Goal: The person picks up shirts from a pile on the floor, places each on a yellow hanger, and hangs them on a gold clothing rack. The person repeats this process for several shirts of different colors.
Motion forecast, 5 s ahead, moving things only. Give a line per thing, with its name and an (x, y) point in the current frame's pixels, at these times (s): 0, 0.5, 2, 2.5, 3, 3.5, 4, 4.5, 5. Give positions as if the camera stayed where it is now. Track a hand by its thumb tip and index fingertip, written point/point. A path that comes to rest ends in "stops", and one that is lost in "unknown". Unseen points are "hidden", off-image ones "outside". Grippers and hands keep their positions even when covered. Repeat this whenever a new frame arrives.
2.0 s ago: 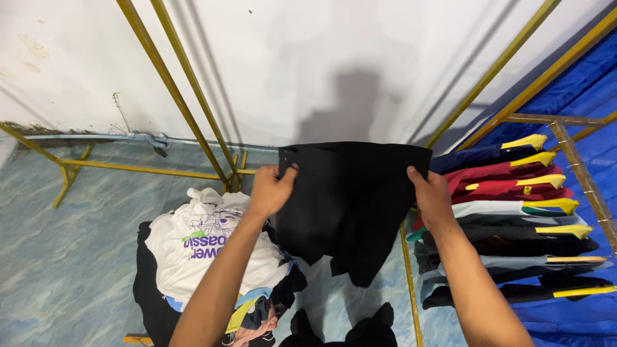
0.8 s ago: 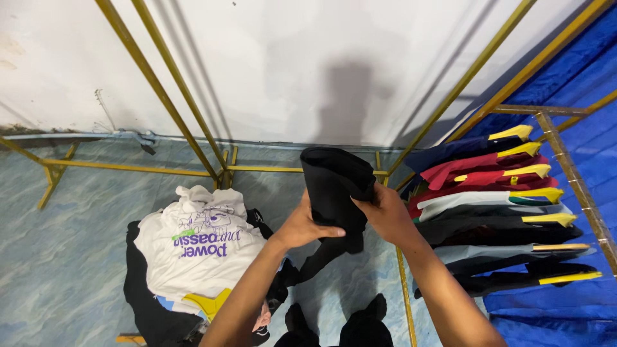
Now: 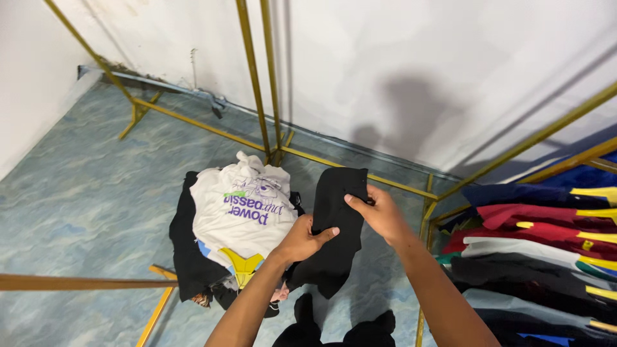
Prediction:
black garment: (335, 227) (270, 256) outside (231, 322) hidden hidden hidden hidden hidden
white T-shirt with purple print: (243, 212) (243, 212) (243, 212) (243, 212) (243, 212) (224, 205) (244, 196) (354, 199) (407, 225)
yellow hanger: (241, 264) (241, 264) (241, 264) (241, 264) (212, 253) (222, 239) (262, 211) (365, 170) (450, 168)
left hand: (336, 232)/(336, 231) (282, 258)/(283, 253) outside (232, 287)/(223, 278) (235, 270)/(233, 246) (250, 244)/(243, 243) (290, 203)/(283, 215) (357, 181)/(350, 150) (390, 179)/(386, 171)
right hand: (348, 198)/(345, 194) (276, 218)/(275, 215) outside (239, 304)/(250, 305) (247, 280)/(257, 284) (264, 257)/(265, 251) (296, 221)/(293, 209) (381, 191)/(386, 181) (469, 194)/(478, 182)

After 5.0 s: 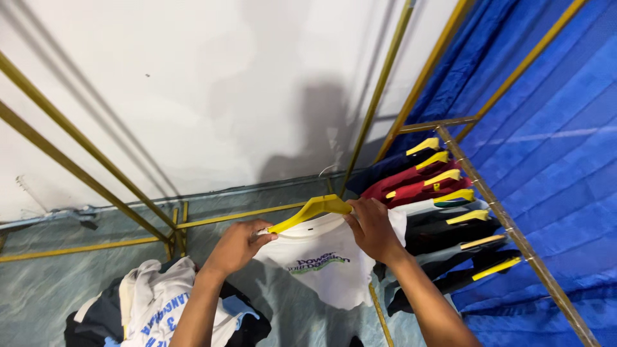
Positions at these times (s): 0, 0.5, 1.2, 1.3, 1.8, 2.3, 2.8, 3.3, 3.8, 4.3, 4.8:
white T-shirt with purple print: (318, 260) (339, 256) (367, 267) (365, 267) (365, 299) (401, 339) outside outside outside outside outside
yellow hanger: (316, 207) (369, 199) (388, 233) (384, 234) (382, 264) (440, 316) outside outside outside outside outside
left hand: (275, 238)/(271, 229) (329, 218)/(321, 211) (346, 255)/(334, 242) (332, 255)/(321, 248) (348, 272)/(332, 252) (393, 286)/(381, 284) (429, 318)/(419, 314) (454, 320)/(441, 316) (458, 316)/(443, 318) (460, 324)/(448, 321) (468, 329)/(455, 330)
right hand: (346, 217)/(348, 203) (385, 216)/(389, 200) (382, 231)/(388, 211) (379, 233)/(386, 213) (369, 251)/(373, 227) (405, 289)/(403, 258) (455, 288)/(467, 295) (477, 277)/(491, 299) (501, 285)/(459, 280) (465, 295)/(463, 292) (455, 278)/(477, 298)

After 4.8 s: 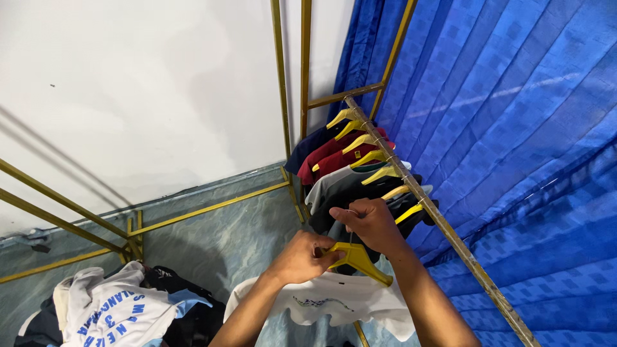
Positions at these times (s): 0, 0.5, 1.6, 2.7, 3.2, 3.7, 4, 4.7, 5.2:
white T-shirt with purple print: (328, 301) (327, 292) (330, 307) (346, 301) (375, 313) (404, 322) (388, 318) (403, 297) (402, 298)
yellow hanger: (355, 256) (351, 246) (352, 255) (358, 252) (384, 277) (406, 279) (414, 275) (427, 264) (426, 258)
left hand: (344, 255)/(337, 259) (338, 244)/(330, 252) (345, 248)/(339, 252) (350, 244)/(345, 252) (381, 285)/(372, 279) (397, 294)/(395, 282) (410, 278)/(407, 274) (425, 266)/(420, 262) (426, 261)/(424, 256)
right hand: (335, 214)/(358, 229) (358, 207)/(344, 225) (351, 199)/(369, 215) (362, 240)/(353, 246) (389, 276)/(382, 274) (414, 274)/(406, 272) (420, 272)/(409, 275) (431, 262)/(420, 265) (433, 257)/(426, 256)

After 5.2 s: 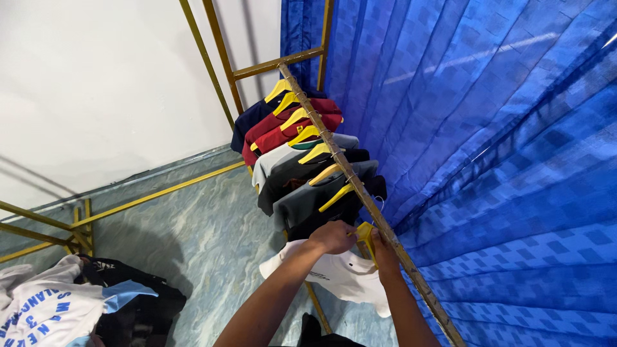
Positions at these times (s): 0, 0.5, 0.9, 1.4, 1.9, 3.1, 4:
white T-shirt with purple print: (339, 276) (337, 273) (338, 272) (338, 274) (339, 275) (352, 251) (341, 257)
yellow hanger: (364, 233) (364, 233) (360, 235) (358, 236) (359, 238) (364, 236) (375, 224)
left hand: (356, 237)/(357, 233) (353, 240)/(355, 231) (350, 242)/(351, 231) (347, 246)/(348, 233) (346, 249)/(348, 235) (358, 263)/(352, 242) (361, 226)/(368, 211)
right hand: (375, 231)/(371, 231) (376, 231)/(372, 227) (374, 231)/(371, 228) (372, 233)/(366, 230) (373, 234)/(365, 231) (364, 234)/(374, 225) (361, 232)/(379, 219)

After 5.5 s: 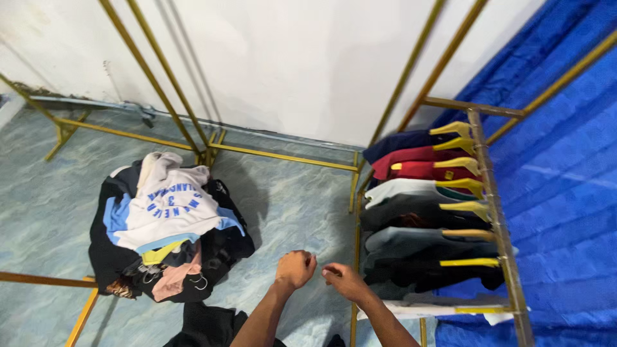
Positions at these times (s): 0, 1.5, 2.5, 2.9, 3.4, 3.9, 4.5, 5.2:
white and light blue shirt: (172, 207) (172, 207) (172, 207) (181, 194) (198, 157) (248, 148) (291, 153) (303, 184)
pale yellow hanger: (162, 254) hidden hidden (180, 208) (174, 157) (231, 93) (300, 87) (310, 122)
left hand: (315, 257)/(308, 266) (210, 234)/(195, 232) (193, 226)/(186, 223) (201, 226)/(203, 226) (196, 167)/(209, 181) (225, 134)/(220, 130) (285, 126)/(275, 124) (290, 152)/(298, 137)
right hand: (324, 272)/(323, 268) (244, 216)/(246, 218) (218, 218)/(222, 221) (202, 226)/(203, 215) (204, 180)/(208, 169) (274, 139)/(279, 126) (336, 147)/(359, 113) (351, 157)/(365, 151)

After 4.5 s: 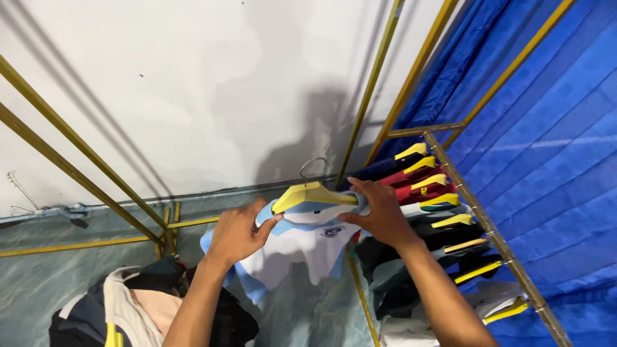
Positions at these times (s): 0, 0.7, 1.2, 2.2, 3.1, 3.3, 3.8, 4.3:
white and light blue shirt: (297, 243) (324, 269) (335, 293) (338, 292) (351, 315) (352, 313) stops
pale yellow hanger: (310, 195) (343, 224) (353, 228) (354, 251) (363, 260) (363, 260) (366, 263) (362, 260)
left hand: (282, 216)/(266, 216) (302, 250)/(302, 227) (319, 262)/(304, 239) (329, 275)/(315, 269) (336, 284)/(324, 281) (336, 285)/(320, 286) (340, 288)/(326, 287) (335, 286)/(324, 281)
right hand: (340, 220)/(351, 178) (365, 230)/(376, 220) (370, 239)/(374, 227) (363, 218)/(377, 235) (373, 223)/(364, 230) (366, 221)/(368, 229) (361, 218)/(384, 235) (373, 215)/(365, 229)

